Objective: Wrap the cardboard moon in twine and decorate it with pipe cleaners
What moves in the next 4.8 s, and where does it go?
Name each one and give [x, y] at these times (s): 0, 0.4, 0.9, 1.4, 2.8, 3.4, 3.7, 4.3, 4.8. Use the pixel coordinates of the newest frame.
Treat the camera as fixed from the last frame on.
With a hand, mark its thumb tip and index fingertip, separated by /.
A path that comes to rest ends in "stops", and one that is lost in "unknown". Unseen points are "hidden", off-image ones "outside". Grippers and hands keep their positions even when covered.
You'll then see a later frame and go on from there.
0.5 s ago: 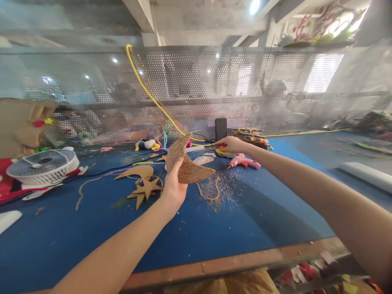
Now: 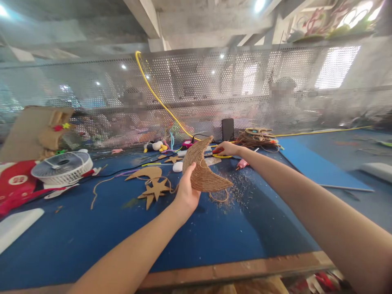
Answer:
twine-wrapped cardboard moon: [198, 169] [208, 172] [221, 182] [222, 181] [222, 186] [236, 158] [233, 157] [233, 153] [232, 160]
loose twine strand: [171, 187] [171, 187] [171, 187] [171, 187] [171, 187] [171, 187] [184, 185] [180, 188] [184, 184]
left hand: [195, 165]/[198, 163] [207, 168]/[208, 165] [225, 176]/[222, 171] [225, 178]/[220, 170] [224, 179]/[225, 174] [232, 202]/[230, 191] [227, 195]/[225, 199] [224, 178]/[224, 181] [191, 160]/[192, 165]
right hand: [216, 157]/[212, 153] [221, 164]/[217, 170] [235, 188]/[232, 192] [236, 191]/[234, 194] [257, 150]/[242, 167] [257, 154]/[256, 150] [258, 154]/[256, 150] [258, 155]/[256, 151] [255, 159]/[252, 155]

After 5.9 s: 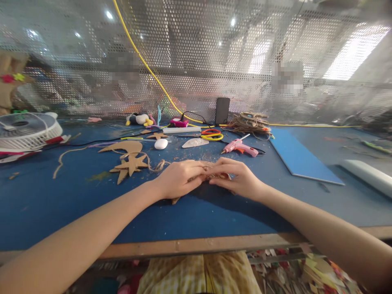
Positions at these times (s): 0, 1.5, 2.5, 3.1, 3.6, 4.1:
twine-wrapped cardboard moon: [202, 179] [198, 168] [200, 166] [200, 171] stops
pink hot glue gun: [237, 147] [237, 147] [237, 147] [235, 144] [236, 135] [223, 148]
loose twine strand: [160, 165] [159, 147] [151, 131] [157, 148] [157, 151] [159, 151]
left hand: [203, 177]/[208, 178] [187, 156]/[189, 159] [179, 151]/[190, 151] [187, 158]/[192, 154] [190, 161]/[193, 156] [192, 171]/[200, 156]
right hand: [214, 179]/[204, 172] [218, 163]/[208, 159] [235, 144]/[241, 140] [238, 146]/[242, 147] [235, 139]/[241, 140] [218, 152]/[223, 144]

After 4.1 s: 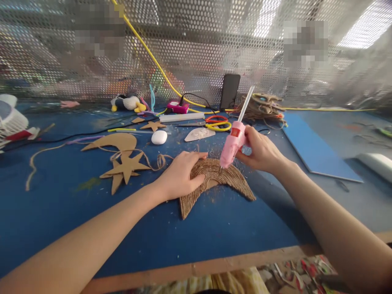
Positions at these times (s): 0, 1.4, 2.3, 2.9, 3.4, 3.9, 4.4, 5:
pink hot glue gun: [234, 142] [229, 153] [230, 154] [229, 155] [232, 162] [242, 130] [244, 141] [244, 141]
left hand: [202, 175]/[210, 156] [205, 174]/[208, 158] [205, 174]/[208, 158] [205, 174]/[208, 158] [206, 175]/[208, 159] [205, 171]/[207, 158] [193, 155]/[197, 145] [208, 169]/[212, 166]
right hand: [233, 150]/[237, 140] [231, 152]/[228, 147] [233, 151]/[231, 150] [233, 152]/[233, 151] [234, 156]/[230, 151] [243, 139]/[252, 122] [228, 187]/[218, 159] [221, 173]/[213, 163]

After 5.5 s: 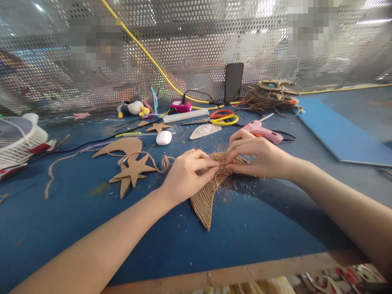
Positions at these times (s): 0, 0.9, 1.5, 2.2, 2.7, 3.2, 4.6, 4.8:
left hand: [217, 167]/[221, 165] [213, 173]/[217, 174] [213, 172]/[216, 174] [212, 174]/[216, 174] [210, 170]/[215, 164] stops
right hand: [229, 168]/[227, 170] [231, 175]/[232, 180] [232, 174]/[231, 179] [233, 178]/[223, 169] [231, 174]/[219, 156] [230, 167]/[228, 171] [227, 172]/[229, 176] [229, 172]/[228, 176]

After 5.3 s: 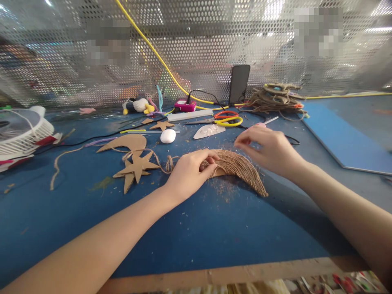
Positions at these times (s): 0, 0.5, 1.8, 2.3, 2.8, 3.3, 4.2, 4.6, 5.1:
twine-wrapped cardboard moon: [225, 163] [224, 163] [225, 166] [225, 167] [226, 166] [222, 166] [225, 164] [225, 171] [226, 170]
pink hot glue gun: [259, 127] [256, 132] [235, 140] [234, 140] [235, 140] [236, 145] [253, 134] [258, 135] [258, 135]
left hand: [214, 165]/[219, 162] [211, 165]/[217, 156] [211, 165]/[214, 151] [211, 165]/[214, 152] [211, 165]/[214, 152] [211, 165]/[215, 152] [210, 177]/[214, 155] [213, 176]/[222, 163] [213, 169]/[214, 170]
right hand: [241, 144]/[239, 148] [257, 137]/[263, 141] [243, 142]/[240, 139] [243, 140]/[242, 137] [246, 138]/[242, 135] [246, 141]/[239, 137] [253, 135]/[257, 125] [237, 165]/[225, 167] [236, 165]/[226, 168]

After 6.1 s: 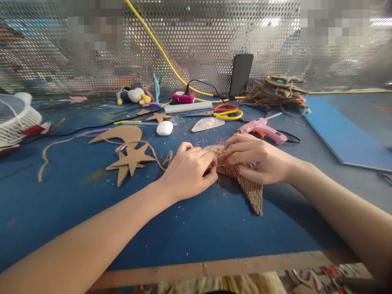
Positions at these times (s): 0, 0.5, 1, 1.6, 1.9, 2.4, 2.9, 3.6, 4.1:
pink hot glue gun: [258, 127] [258, 127] [258, 127] [258, 127] [258, 127] [258, 127] [252, 127] [256, 125] [250, 117]
left hand: [211, 166]/[212, 169] [212, 167]/[211, 170] [212, 168]/[212, 171] [209, 164]/[211, 167] [209, 163]/[209, 165] stops
right hand: [239, 166]/[229, 173] [237, 165]/[227, 172] [234, 163]/[225, 171] [232, 164]/[227, 172] [232, 163]/[227, 164] [228, 175]/[226, 149] [254, 126]/[256, 128] [260, 135]/[265, 135] [249, 132]/[256, 126]

